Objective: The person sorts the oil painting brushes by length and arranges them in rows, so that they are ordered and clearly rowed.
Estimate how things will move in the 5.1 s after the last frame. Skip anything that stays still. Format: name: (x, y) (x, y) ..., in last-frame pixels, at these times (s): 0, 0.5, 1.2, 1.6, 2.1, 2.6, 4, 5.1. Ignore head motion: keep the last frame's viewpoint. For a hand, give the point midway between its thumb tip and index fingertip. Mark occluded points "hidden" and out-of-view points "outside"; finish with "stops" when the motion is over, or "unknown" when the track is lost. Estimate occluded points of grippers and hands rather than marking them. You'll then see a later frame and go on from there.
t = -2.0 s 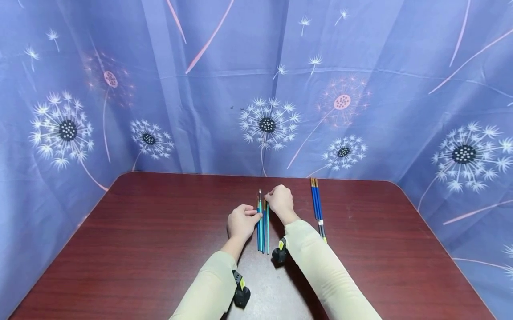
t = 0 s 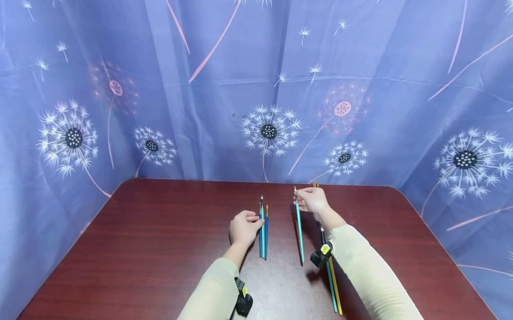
long teal paintbrush: (299, 225) (312, 221) (325, 224) (328, 232) (335, 242) (341, 251) (343, 267) (342, 266)
right hand: (299, 193) (311, 191) (324, 193) (325, 201) (331, 210) (333, 217) (331, 229) (331, 225)

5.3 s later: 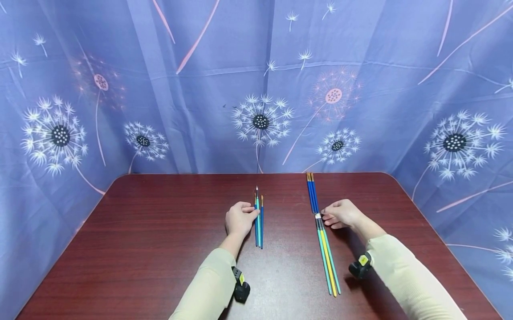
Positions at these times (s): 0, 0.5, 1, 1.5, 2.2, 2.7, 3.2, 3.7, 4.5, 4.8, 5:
right hand: (324, 212) (323, 208) (317, 202) (301, 197) (288, 192) (282, 191) (275, 190) (270, 192) (266, 193) stops

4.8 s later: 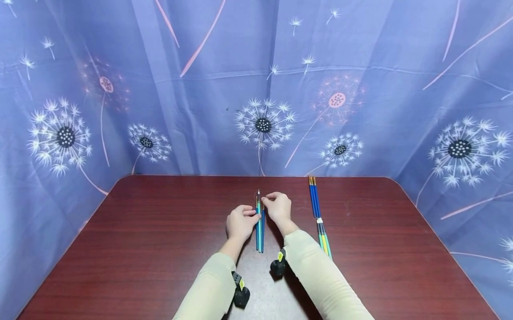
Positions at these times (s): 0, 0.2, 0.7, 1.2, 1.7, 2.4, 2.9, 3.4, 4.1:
short blue paintbrush: (263, 227) (263, 227) (263, 227) (264, 227) (272, 222) (284, 215) (291, 217) (295, 211) (306, 206)
right hand: (266, 197) (265, 198) (265, 200) (265, 202) (266, 202) (275, 193) (280, 191) (288, 186) (302, 182)

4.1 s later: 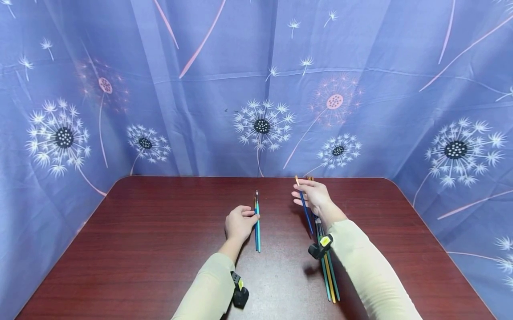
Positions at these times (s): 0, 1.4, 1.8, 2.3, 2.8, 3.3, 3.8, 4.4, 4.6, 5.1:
short blue paintbrush: (305, 206) (325, 196) (322, 194) (321, 195) (319, 197) stops
right hand: (300, 183) (324, 177) (326, 180) (324, 181) (322, 184) (323, 183) (318, 182) (298, 183) (291, 184) (274, 185)

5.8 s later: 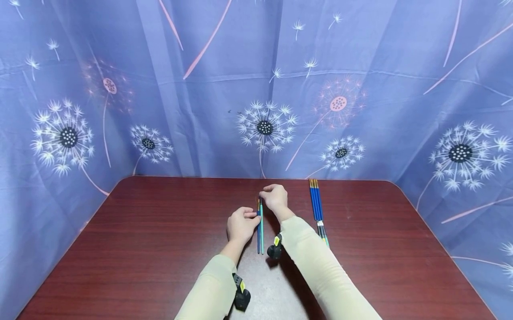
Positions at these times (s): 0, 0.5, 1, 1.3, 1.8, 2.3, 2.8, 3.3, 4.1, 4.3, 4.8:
long teal paintbrush: (262, 223) (263, 224) (268, 222) (272, 221) (278, 220) (279, 215) (283, 217) (292, 220) (309, 225) (312, 228) (322, 227)
right hand: (264, 191) (263, 193) (264, 195) (265, 192) (267, 186) (271, 185) (277, 183) (288, 182) (305, 187) (308, 188) (320, 188)

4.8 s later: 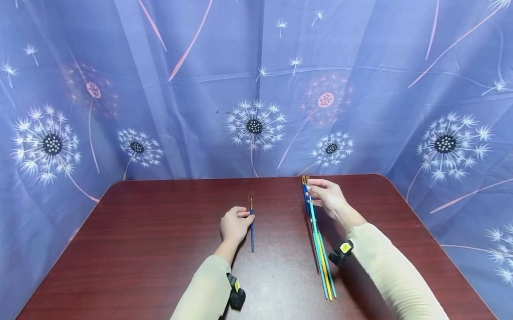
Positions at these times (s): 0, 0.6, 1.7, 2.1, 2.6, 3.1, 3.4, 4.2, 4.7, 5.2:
long teal paintbrush: (313, 223) (328, 232) (329, 248) (330, 254) (328, 256) (329, 256) (328, 256) (329, 259) (330, 265) (330, 265)
right hand: (311, 185) (324, 192) (326, 209) (325, 213) (322, 216) (322, 215) (320, 212) (320, 218) (322, 222) (323, 222)

